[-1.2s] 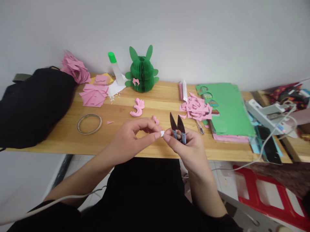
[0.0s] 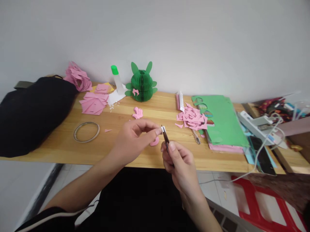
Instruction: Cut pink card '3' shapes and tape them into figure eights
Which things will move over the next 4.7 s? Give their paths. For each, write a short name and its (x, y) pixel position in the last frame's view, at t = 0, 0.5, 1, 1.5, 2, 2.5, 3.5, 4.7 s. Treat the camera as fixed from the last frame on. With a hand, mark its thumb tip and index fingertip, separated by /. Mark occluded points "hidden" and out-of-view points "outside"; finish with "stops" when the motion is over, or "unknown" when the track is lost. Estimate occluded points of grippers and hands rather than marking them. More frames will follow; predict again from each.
blue-handled thread snips: (166, 139) (166, 138) (166, 140) (166, 144) (166, 152) (172, 131) stops
pink card 3-shaped cutout: (155, 141) (155, 141) (155, 141) (155, 141) (155, 141) (155, 141) (155, 128) (153, 131)
small white tape piece: (162, 130) (162, 130) (162, 132) (160, 136) (153, 139) (156, 130) (159, 132) hidden
left hand: (161, 130)/(161, 133) (161, 131)/(161, 134) (162, 132)/(160, 136) (161, 137)/(159, 141) (156, 140)/(151, 140) (157, 132)/(154, 133) (156, 148)/(158, 148) (158, 151)/(153, 141)
right hand: (170, 142)/(162, 154) (169, 141)/(164, 156) (169, 143)/(163, 157) (170, 147)/(162, 161) (167, 155)/(166, 164) (162, 135)/(161, 134) (158, 133)/(160, 136) (156, 132)/(156, 133)

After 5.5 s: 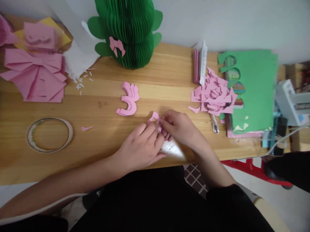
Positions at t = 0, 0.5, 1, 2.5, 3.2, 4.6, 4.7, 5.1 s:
pink card 3-shaped cutout: (156, 121) (157, 123) (157, 129) (159, 124) (159, 124) (159, 123) stops
left hand: (166, 151)/(161, 135) (166, 151)/(160, 133) (161, 146)/(165, 143) (161, 149)/(162, 139) (160, 148)/(161, 140) (161, 145)/(162, 136) stops
right hand: (159, 121)/(162, 127) (164, 122)/(169, 126) (172, 141)/(169, 139) (167, 135)/(166, 142) (166, 135)/(163, 139) (167, 136)/(162, 139) (167, 136)/(161, 139) (167, 145)/(161, 135)

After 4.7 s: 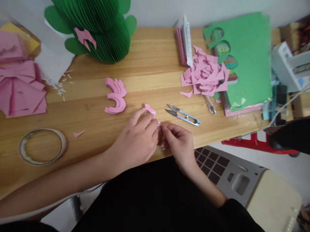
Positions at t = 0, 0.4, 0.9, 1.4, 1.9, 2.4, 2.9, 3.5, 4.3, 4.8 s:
pink card 3-shaped cutout: (154, 115) (152, 114) (157, 122) (157, 124) hidden hidden hidden hidden hidden hidden
left hand: (158, 136)/(158, 128) (160, 136)/(158, 129) (158, 132)/(160, 126) (144, 136)/(145, 136) unknown
right hand: (163, 126)/(158, 130) (164, 135)/(157, 127) (165, 135)/(159, 127) (173, 136)/(166, 132) unknown

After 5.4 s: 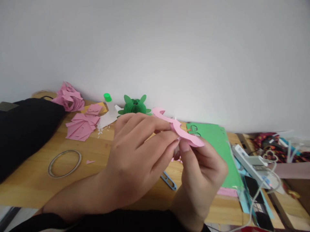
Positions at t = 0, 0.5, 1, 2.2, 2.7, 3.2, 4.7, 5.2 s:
left hand: (172, 137)/(176, 141) (172, 137)/(177, 140) (171, 141)/(177, 147) (170, 137)/(180, 139) (172, 139)/(181, 139) (173, 138)/(177, 144) (169, 141)/(177, 145) (97, 125)/(96, 126)
right hand: (181, 142)/(174, 144) (182, 142)/(173, 144) (182, 142)/(174, 143) (183, 142)/(175, 144) (182, 142)/(175, 144) (182, 142)/(176, 146) (179, 139)/(173, 148) (181, 134)/(176, 140)

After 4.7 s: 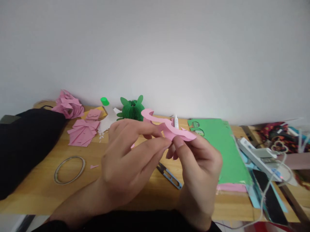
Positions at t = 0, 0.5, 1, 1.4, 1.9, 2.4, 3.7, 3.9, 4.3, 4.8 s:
pink card 3-shaped cutout: (168, 127) (172, 124) (155, 133) (163, 125) (165, 122) (177, 121) (179, 125) (179, 125) (182, 124) (182, 125)
left hand: (164, 141)/(172, 146) (97, 130)/(97, 131) (128, 141)/(135, 120) (153, 131)/(154, 126) (155, 129)/(152, 113) (156, 131)/(162, 127) (154, 133)/(161, 129) (154, 131)/(161, 129) (155, 132)/(165, 129) (154, 131)/(165, 129)
right hand: (176, 138)/(170, 148) (179, 133)/(174, 140) (168, 135)/(166, 144) (174, 126)/(167, 136) (162, 134)/(162, 136) (167, 135)/(169, 133) (167, 140)/(167, 138) stops

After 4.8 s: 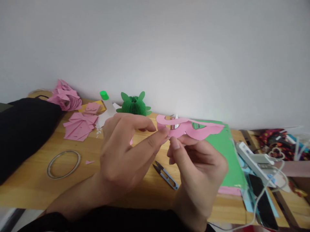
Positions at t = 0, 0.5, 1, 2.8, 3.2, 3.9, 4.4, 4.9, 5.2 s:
pink card 3-shaped cutout: (187, 128) (187, 128) (187, 128) (181, 126) (176, 127) stops
left hand: (156, 132)/(168, 130) (153, 134)/(166, 131) (159, 128)/(157, 129) (166, 139)/(164, 154) (156, 156)/(159, 161) (133, 156)/(155, 177) (147, 154)/(159, 168) (162, 131)/(147, 133) (161, 129)/(139, 138)
right hand: (170, 143)/(171, 143) (172, 143)/(171, 144) (171, 143)/(171, 147) (169, 142)/(170, 143) (168, 142)/(169, 148) (168, 142)/(171, 155) (167, 142)/(169, 154) (167, 142)/(168, 149) (166, 142)/(166, 149)

